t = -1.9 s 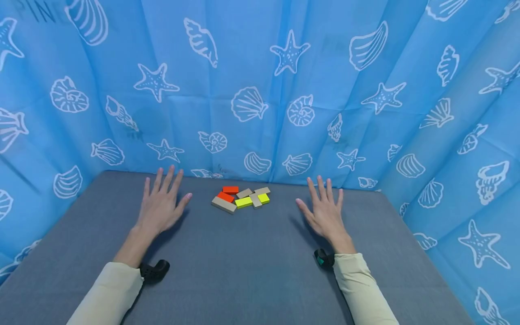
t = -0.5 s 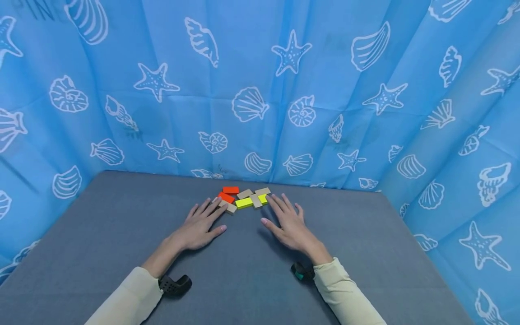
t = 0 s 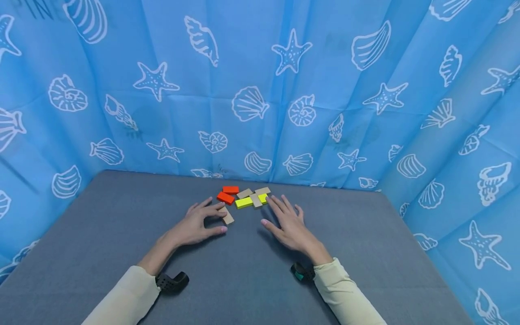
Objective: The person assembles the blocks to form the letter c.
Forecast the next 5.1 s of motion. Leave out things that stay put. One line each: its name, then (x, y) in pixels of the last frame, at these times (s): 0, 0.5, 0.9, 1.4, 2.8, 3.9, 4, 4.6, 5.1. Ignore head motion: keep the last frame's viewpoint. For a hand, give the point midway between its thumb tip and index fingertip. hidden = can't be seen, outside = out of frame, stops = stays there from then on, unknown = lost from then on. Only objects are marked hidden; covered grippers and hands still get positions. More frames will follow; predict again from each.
long plain wooden block: (227, 216) (223, 215) (220, 218) (214, 225) (210, 228) (210, 227) (210, 227) hidden hidden
long yellow block: (244, 202) (244, 202) (244, 202) (242, 204) (228, 214) stops
plain wooden block: (245, 193) (245, 193) (245, 193) (245, 193) (245, 193) hidden hidden (244, 196) (252, 204)
left hand: (232, 222) (229, 214) (226, 217) (220, 224) (218, 222) unknown

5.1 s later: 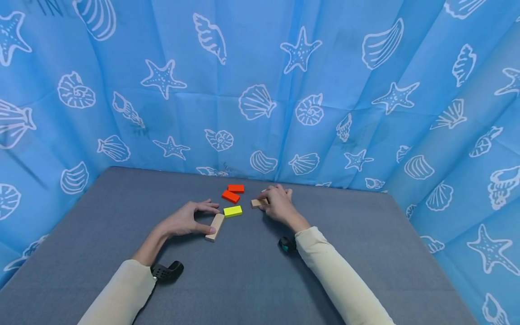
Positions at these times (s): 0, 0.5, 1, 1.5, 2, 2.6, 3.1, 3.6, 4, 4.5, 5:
orange block: (231, 196) (231, 196) (231, 196) (231, 196) (231, 196) (231, 196) (231, 196) (231, 196) (230, 197) (234, 204) (228, 247)
right hand: (262, 204) (256, 211) (255, 211) (275, 213) (270, 215) (269, 216) (262, 203) (236, 194) (236, 197) (240, 207) (234, 248)

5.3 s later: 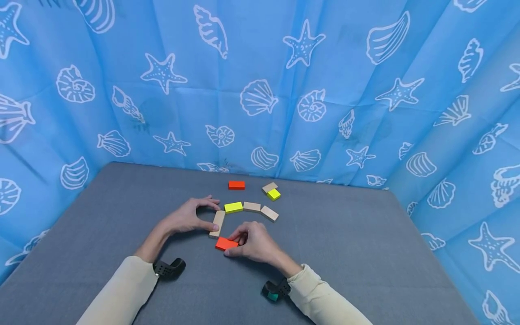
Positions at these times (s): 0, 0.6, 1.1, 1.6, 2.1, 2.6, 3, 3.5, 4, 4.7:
orange block: (236, 185) (236, 185) (236, 185) (236, 185) (236, 185) (236, 185) (238, 185) (241, 185) (240, 233) (239, 261)
right hand: (232, 247) (227, 251) (226, 248) (224, 247) (234, 228) (243, 187) (242, 186) (244, 187) (242, 233) (240, 263)

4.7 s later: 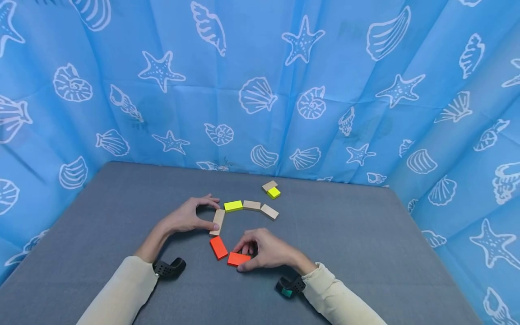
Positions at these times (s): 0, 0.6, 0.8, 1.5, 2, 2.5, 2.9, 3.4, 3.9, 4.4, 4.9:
plain wooden block: (269, 186) (269, 186) (269, 186) (269, 186) (269, 186) (269, 186) (269, 188) (267, 197) (261, 251) (259, 260) (259, 261)
right hand: (240, 262) (238, 263) (238, 263) (237, 264) (248, 242) (272, 187) (271, 189) (266, 201) (261, 254) (259, 265) (258, 266)

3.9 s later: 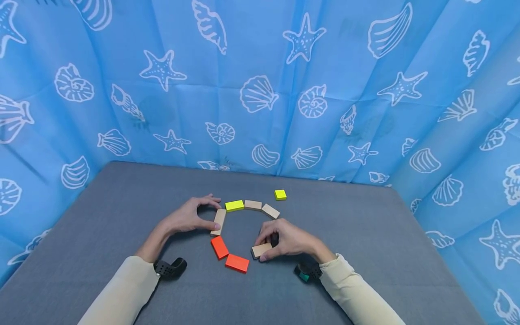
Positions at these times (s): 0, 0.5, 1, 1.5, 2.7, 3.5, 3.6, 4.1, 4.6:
plain wooden block: (262, 250) (260, 260) stops
small square yellow block: (280, 194) (280, 194) (280, 194) (280, 194) (281, 196) (280, 244) (279, 246) (277, 253) (276, 251)
right hand: (262, 254) (260, 265) (259, 266) (273, 220) (284, 198) (282, 246) (281, 249) (279, 256) (279, 253)

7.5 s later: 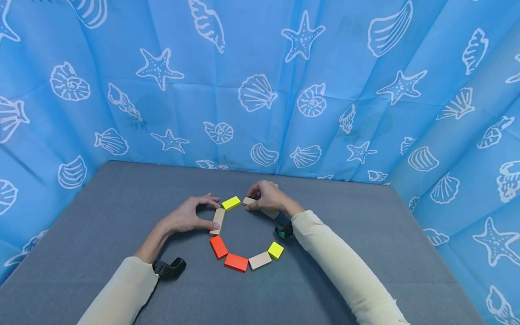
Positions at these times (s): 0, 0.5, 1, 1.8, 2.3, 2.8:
plain wooden block: (271, 213) (271, 213) (271, 213) (265, 205) (264, 205) hidden
right hand: (250, 204) (249, 202) (257, 201) (266, 206) (266, 204) unknown

